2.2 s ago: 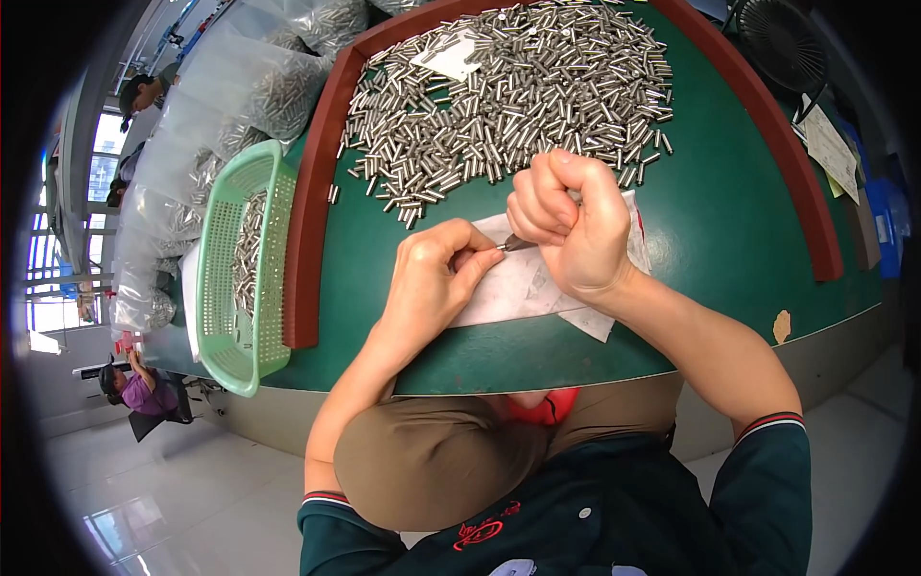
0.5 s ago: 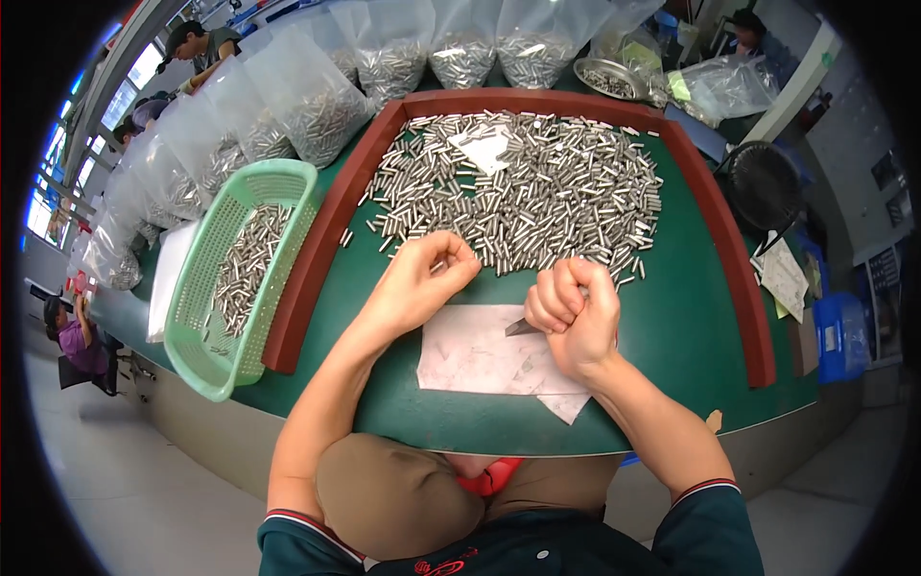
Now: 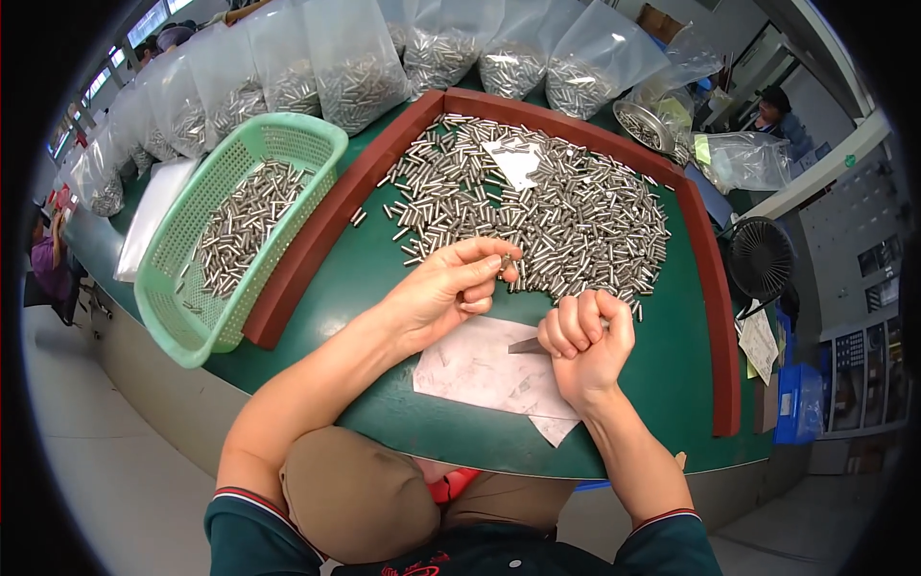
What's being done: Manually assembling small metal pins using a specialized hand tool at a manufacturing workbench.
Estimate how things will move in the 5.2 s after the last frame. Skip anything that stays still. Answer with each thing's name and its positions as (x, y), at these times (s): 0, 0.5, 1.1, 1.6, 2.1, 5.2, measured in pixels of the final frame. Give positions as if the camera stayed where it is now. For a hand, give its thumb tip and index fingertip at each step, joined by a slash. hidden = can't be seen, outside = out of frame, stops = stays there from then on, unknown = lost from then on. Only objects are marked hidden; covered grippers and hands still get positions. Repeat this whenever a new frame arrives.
left hand: (494, 260)/(511, 253) (491, 259)/(504, 258) (491, 252)/(511, 265) (486, 251)/(513, 264) (466, 248)/(458, 251) (450, 218)/(447, 249)

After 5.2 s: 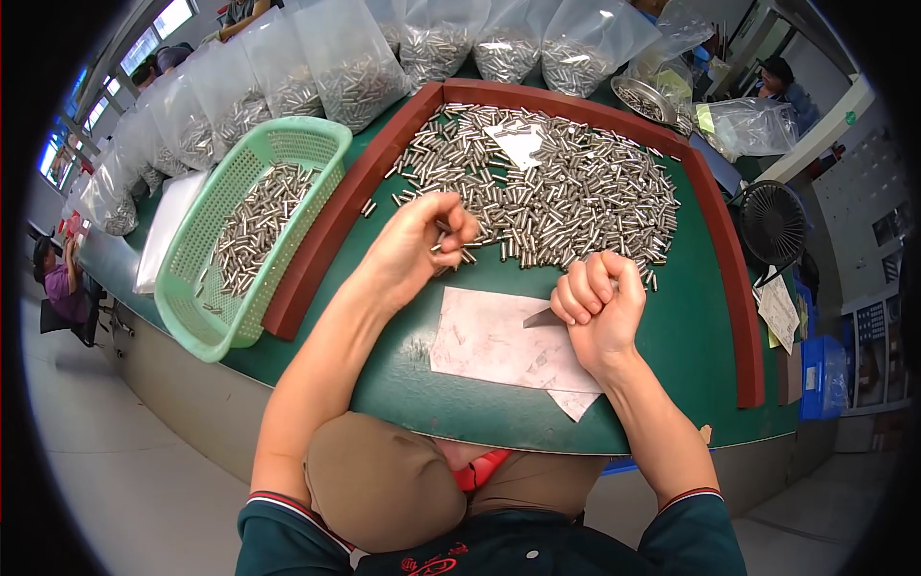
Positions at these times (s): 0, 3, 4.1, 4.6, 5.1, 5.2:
small metal pin: hidden hidden (465, 250) (502, 233) (511, 243) (511, 245)
left hand: (456, 199)/(455, 228) (495, 225)/(510, 238) (463, 257)/(458, 249) (496, 231)/(497, 240) (497, 242)/(505, 235) (499, 244)/(506, 237)

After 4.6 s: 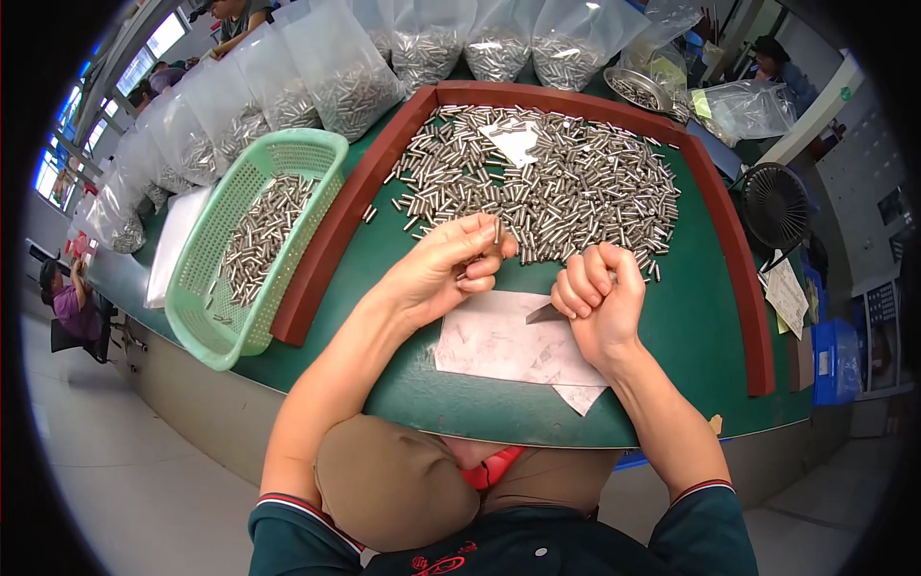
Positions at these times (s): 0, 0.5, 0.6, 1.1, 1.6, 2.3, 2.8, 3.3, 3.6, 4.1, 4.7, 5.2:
pointed metal hand tool: hidden hidden hidden (567, 295) (565, 307) (561, 308) (560, 313) (570, 319) (569, 318) stops
small metal pin: (498, 230) (508, 239) (508, 241) (528, 287) (524, 309) (522, 309) (520, 307) (511, 263) (504, 265) hidden hidden hidden
left hand: (492, 229)/(494, 238) (494, 239)/(502, 232) (496, 241)/(503, 234) (519, 291)/(513, 290) (512, 312)/(502, 305) (512, 312)/(499, 307) (511, 309)/(499, 305) (506, 273)/(504, 275) (494, 257)/(510, 259) (461, 233)/(458, 240) (489, 248)/(487, 253) (498, 266)/(498, 258)

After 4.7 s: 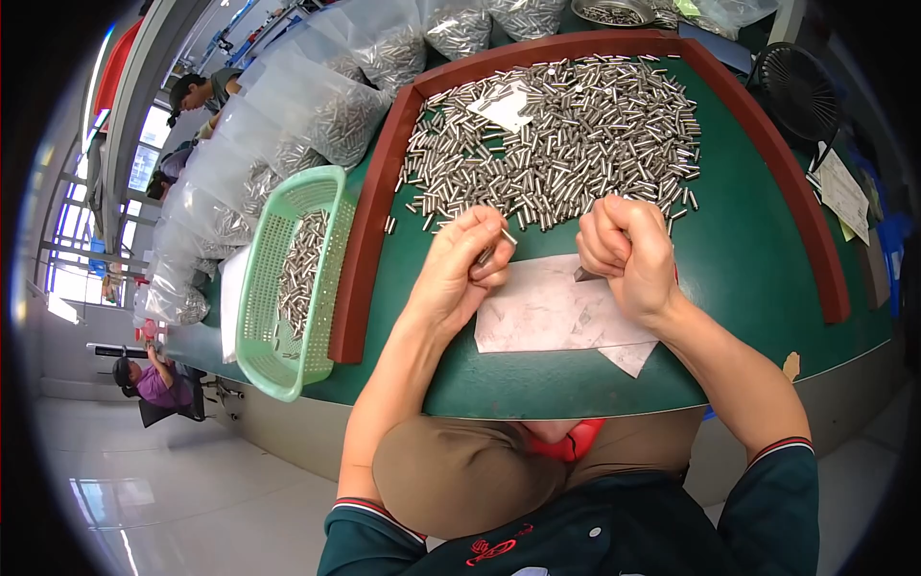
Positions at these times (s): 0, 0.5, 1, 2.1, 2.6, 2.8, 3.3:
small metal pin: (508, 236) (520, 237) (517, 240) (554, 289) stops
left hand: (495, 227)/(496, 231) (510, 242)/(509, 233) (508, 239)/(517, 235) (544, 295)/(533, 293) stops

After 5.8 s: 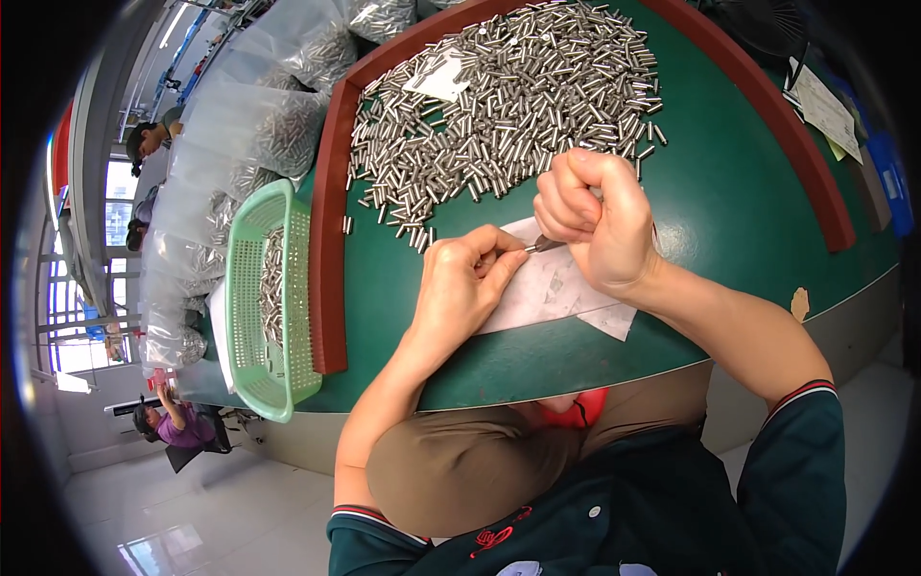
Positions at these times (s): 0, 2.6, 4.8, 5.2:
small metal pin: hidden hidden (458, 208) (527, 244)

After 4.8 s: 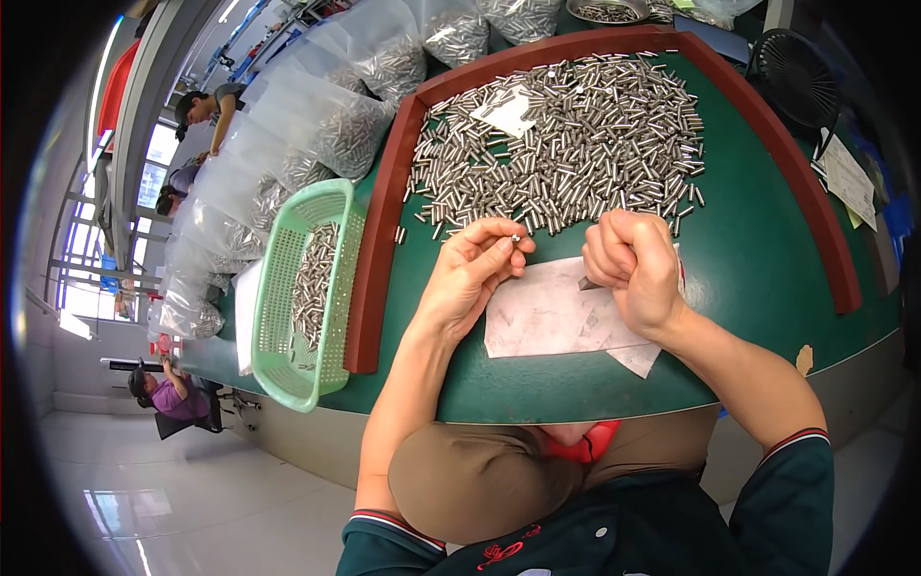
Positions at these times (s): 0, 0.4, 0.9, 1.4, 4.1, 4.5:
small metal pin: (515, 239) (572, 281) (572, 291) (571, 291) (526, 246) (574, 287)
left hand: (507, 242)/(515, 232) (553, 286)/(555, 280) (558, 296)/(550, 294) (558, 295)/(550, 294) (518, 248)/(531, 245) (561, 291)/(555, 286)

